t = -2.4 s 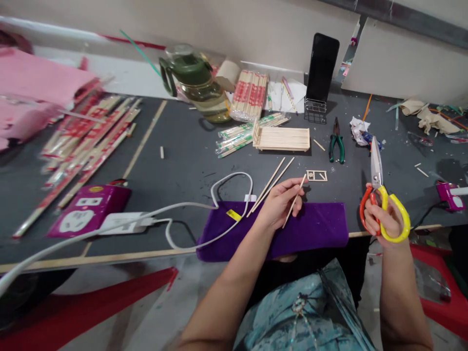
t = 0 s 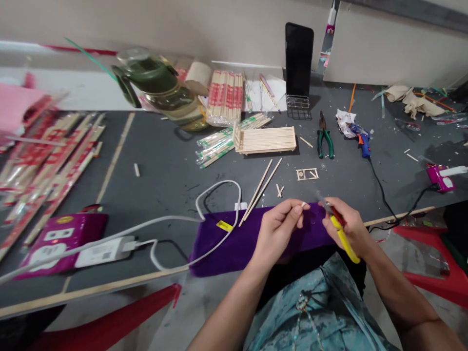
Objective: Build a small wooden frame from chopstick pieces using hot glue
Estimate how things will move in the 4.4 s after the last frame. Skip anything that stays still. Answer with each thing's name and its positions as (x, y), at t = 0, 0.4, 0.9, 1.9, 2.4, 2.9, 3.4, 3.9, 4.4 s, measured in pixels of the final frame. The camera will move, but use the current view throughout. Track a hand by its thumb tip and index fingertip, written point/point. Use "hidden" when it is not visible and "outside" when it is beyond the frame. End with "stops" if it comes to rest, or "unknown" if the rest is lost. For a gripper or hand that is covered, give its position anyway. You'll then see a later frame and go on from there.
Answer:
scissors with yellow and red handles: (333, 217) (347, 213) (328, 222) (319, 220) (317, 219) (315, 216) stops
bare wooden chopstick: (301, 208) (301, 206) (300, 205) (298, 207) (296, 205) (295, 202) stops
left hand: (305, 207)/(310, 212) (303, 207)/(309, 207) (300, 207)/(305, 209) (298, 208)/(302, 210) (297, 204)/(300, 207) (297, 200)/(296, 202) (298, 199)/(296, 207) (299, 199)/(298, 202) (296, 198)/(295, 201)
right hand: (326, 220)/(319, 206) (334, 221)/(333, 207) (327, 229)/(316, 212) (323, 232)/(308, 211) (320, 230)/(307, 211) (321, 228)/(308, 216) (319, 225)/(310, 213) (320, 224)/(311, 215) (318, 227)/(308, 212)

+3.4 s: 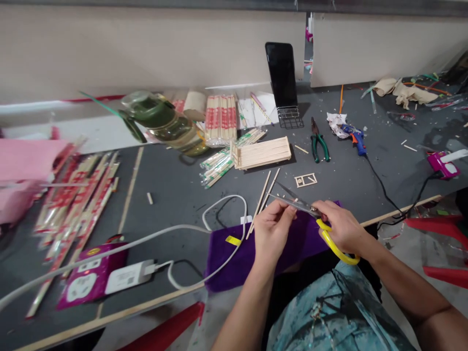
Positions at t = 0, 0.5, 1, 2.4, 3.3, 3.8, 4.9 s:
left hand: (297, 206)/(296, 214) (297, 205)/(297, 208) (294, 205)/(295, 208) (301, 206)/(300, 207) (300, 207)/(299, 206) (301, 201)/(298, 202) (298, 201)/(299, 202)

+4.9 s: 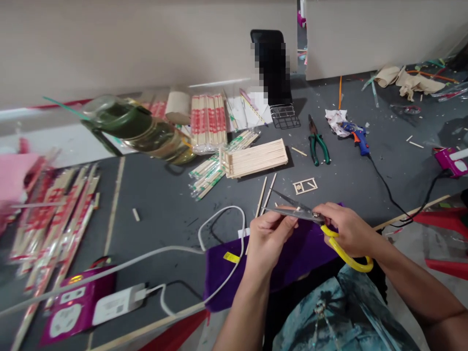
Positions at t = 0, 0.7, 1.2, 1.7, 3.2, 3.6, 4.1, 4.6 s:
scissors with yellow and red handles: (320, 221) (343, 176) (351, 188) hidden (323, 193) (321, 193) (319, 197) (317, 200)
bare wooden chopstick: (295, 214) (279, 162) (269, 180) (277, 165) (297, 174) (297, 176) (296, 179) (295, 180)
left hand: (299, 216)/(301, 214) (285, 155)/(290, 152) (273, 162)/(278, 151) (279, 153)/(282, 147) (303, 173)/(303, 176) (301, 176)/(302, 178) (299, 179)/(301, 182) (298, 179)/(300, 184)
right hand: (328, 235)/(314, 224) (333, 194)/(325, 178) (336, 198)/(339, 180) unknown

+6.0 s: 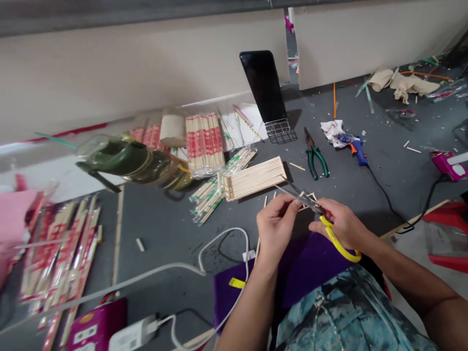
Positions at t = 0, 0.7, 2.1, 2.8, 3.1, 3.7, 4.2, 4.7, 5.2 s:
left hand: (301, 201)/(303, 203) (302, 202)/(299, 213) (304, 202)/(303, 212) (302, 201)/(301, 209) (305, 202)/(304, 212) (305, 201)/(301, 210) (310, 206)/(305, 214) (307, 200)/(303, 205) (307, 203)/(304, 206)
right hand: (309, 227)/(315, 216) (309, 231)/(316, 219) (312, 231)/(315, 214) (311, 229)/(317, 216) (313, 232)/(317, 214) (310, 229)/(316, 215) (314, 235)/(317, 214) (312, 224)/(317, 214) (314, 229)/(317, 212)

